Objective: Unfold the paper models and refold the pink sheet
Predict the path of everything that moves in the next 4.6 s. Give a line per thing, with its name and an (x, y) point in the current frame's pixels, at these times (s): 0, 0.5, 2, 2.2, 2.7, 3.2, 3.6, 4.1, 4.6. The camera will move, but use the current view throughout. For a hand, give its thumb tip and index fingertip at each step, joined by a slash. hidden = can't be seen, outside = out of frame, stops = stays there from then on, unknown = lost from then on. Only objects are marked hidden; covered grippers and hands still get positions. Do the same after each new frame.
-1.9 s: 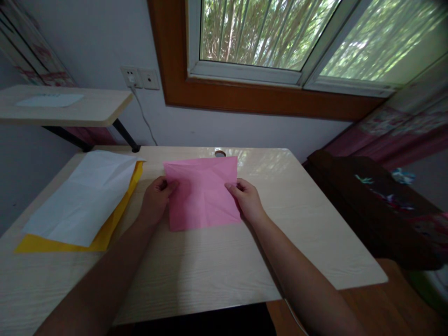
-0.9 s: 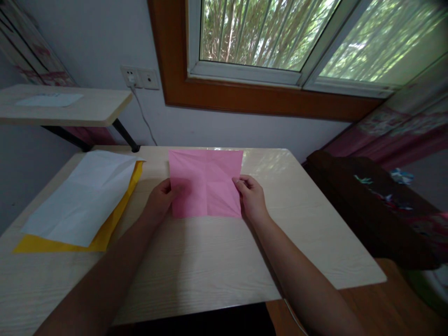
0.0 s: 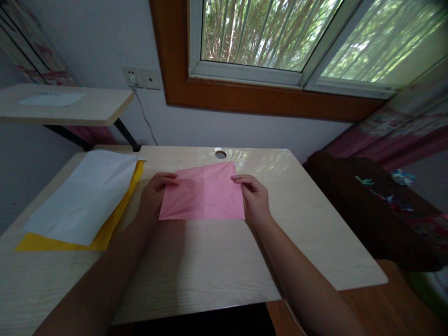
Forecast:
pink paper sheet: (203, 193) (208, 194) (203, 206) stops
left hand: (177, 186)/(177, 185) (175, 186)/(181, 187) (196, 214)/(198, 193) (196, 213)/(197, 192) (194, 211)/(198, 193) (196, 213)/(199, 193) (196, 214)/(199, 193) (192, 210)/(196, 193) (187, 205)/(192, 201)
right hand: (240, 185)/(237, 183) (244, 190)/(238, 190) (212, 215)/(208, 194) (213, 214)/(209, 192) (209, 215)/(204, 196) (206, 219)/(204, 192) (209, 214)/(207, 189) (211, 215)/(209, 190) (215, 211)/(211, 195)

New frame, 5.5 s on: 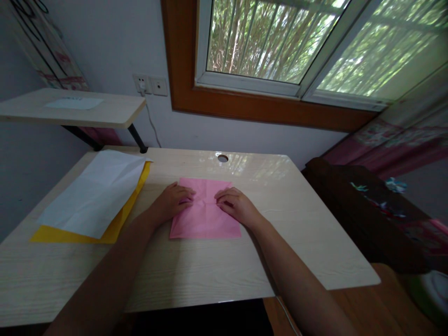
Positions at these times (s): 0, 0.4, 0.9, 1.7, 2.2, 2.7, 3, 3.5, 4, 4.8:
pink paper sheet: (205, 207) (206, 206) (205, 196) (203, 194) (206, 199) (207, 204) (205, 202) (205, 204) stops
left hand: (191, 204)/(193, 202) (197, 205)/(201, 190) (194, 194)/(187, 173) (187, 184)/(181, 168) (189, 188)/(186, 176) (200, 213)/(203, 190) (199, 210)/(200, 191) (199, 212)/(200, 192) (194, 213)/(196, 190) (192, 205)/(195, 195)
right hand: (218, 204)/(217, 206) (220, 202)/(217, 203) (227, 194)/(225, 194) (225, 193)/(223, 194) (224, 195)/(223, 196) (219, 200)/(217, 200) (214, 212)/(213, 191) (211, 217)/(209, 192) stops

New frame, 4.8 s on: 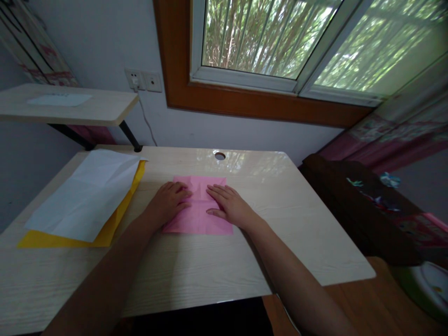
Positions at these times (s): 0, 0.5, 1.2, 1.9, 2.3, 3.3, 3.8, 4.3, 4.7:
left hand: (189, 204)/(191, 194) (186, 200)/(186, 201) (189, 194)/(189, 197) (190, 194)/(190, 196) (195, 199)/(195, 201) (188, 198)/(184, 185) (189, 203)/(190, 188) (191, 208)/(193, 191) (194, 208)/(198, 196)
right hand: (208, 213)/(206, 190) (215, 204)/(212, 197) (217, 199)/(216, 201) (219, 196)/(217, 198) (217, 198)/(215, 199) (209, 210)/(208, 190) (217, 206)/(213, 193) (208, 211)/(205, 192) (208, 209)/(205, 195)

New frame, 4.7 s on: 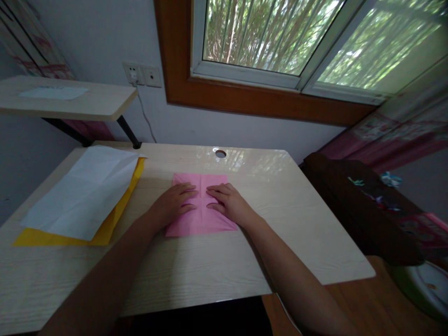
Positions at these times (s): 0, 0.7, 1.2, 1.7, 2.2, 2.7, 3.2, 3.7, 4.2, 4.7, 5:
pink paper sheet: (201, 203) (201, 203) (201, 204) (201, 203) (203, 202) (205, 200) (206, 188) (200, 190) (199, 184) (201, 175) (206, 182)
left hand: (194, 206)/(198, 194) (191, 200)/(196, 198) (191, 200)/(195, 200) (192, 197)/(195, 198) (195, 197)/(195, 196) (193, 194)/(195, 192) (186, 186)/(179, 171) (170, 178)/(170, 169) (168, 173)/(168, 172) (164, 170)/(164, 171) (163, 171)/(162, 170)
right hand: (208, 207)/(205, 193) (210, 202)/(207, 199) (212, 200)/(210, 202) (213, 199)/(210, 201) (216, 197)/(213, 198) (218, 195)/(216, 196) (227, 187)/(226, 189) (222, 190)/(222, 182) (221, 193)/(228, 175) (234, 181)/(233, 182) (247, 178)/(247, 176)

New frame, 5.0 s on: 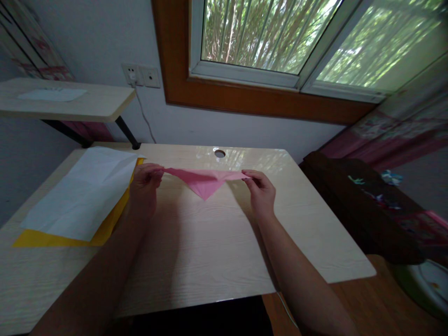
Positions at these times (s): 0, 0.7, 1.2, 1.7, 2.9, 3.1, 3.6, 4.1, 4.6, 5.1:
pink paper sheet: (205, 182) (205, 188) (209, 184) (207, 169) (208, 184) (218, 178) (248, 166) (217, 188) (209, 190) (207, 198)
left hand: (162, 171)/(161, 170) (159, 178)/(159, 176) (173, 182)/(178, 178) (175, 177)/(176, 181) (187, 188)/(182, 182) (179, 186)/(181, 176) (189, 186)/(187, 178) (197, 198)/(190, 174) (190, 189)/(189, 174) (191, 189)/(190, 181)
right hand: (246, 178)/(246, 176) (244, 181)/(238, 179) (245, 180)/(240, 179) (239, 180)/(239, 186) (219, 193)/(213, 184) (231, 186)/(227, 183) (253, 175)/(253, 178) (223, 184)/(229, 175) (216, 190)/(222, 178) (217, 189)/(236, 167)

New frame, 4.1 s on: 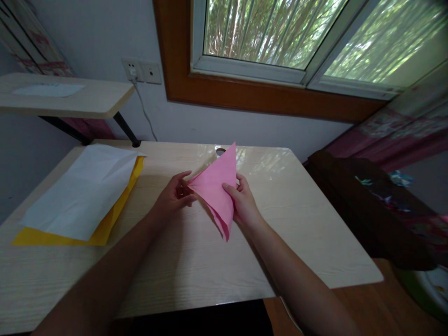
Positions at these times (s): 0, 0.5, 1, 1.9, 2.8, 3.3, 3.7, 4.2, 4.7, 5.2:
pink paper sheet: (218, 188) (210, 190) (207, 198) (199, 225) (201, 225) (202, 222) stops
left hand: (197, 198)/(190, 173) (190, 188)/(190, 173) (191, 189)/(190, 181) (195, 201)/(198, 196) (196, 199)/(198, 194) stops
right hand: (225, 183)/(231, 174) (217, 190)/(223, 177) (218, 189)/(238, 166) (208, 205)/(209, 196) (213, 198)/(214, 200) (217, 197)/(217, 198) stops

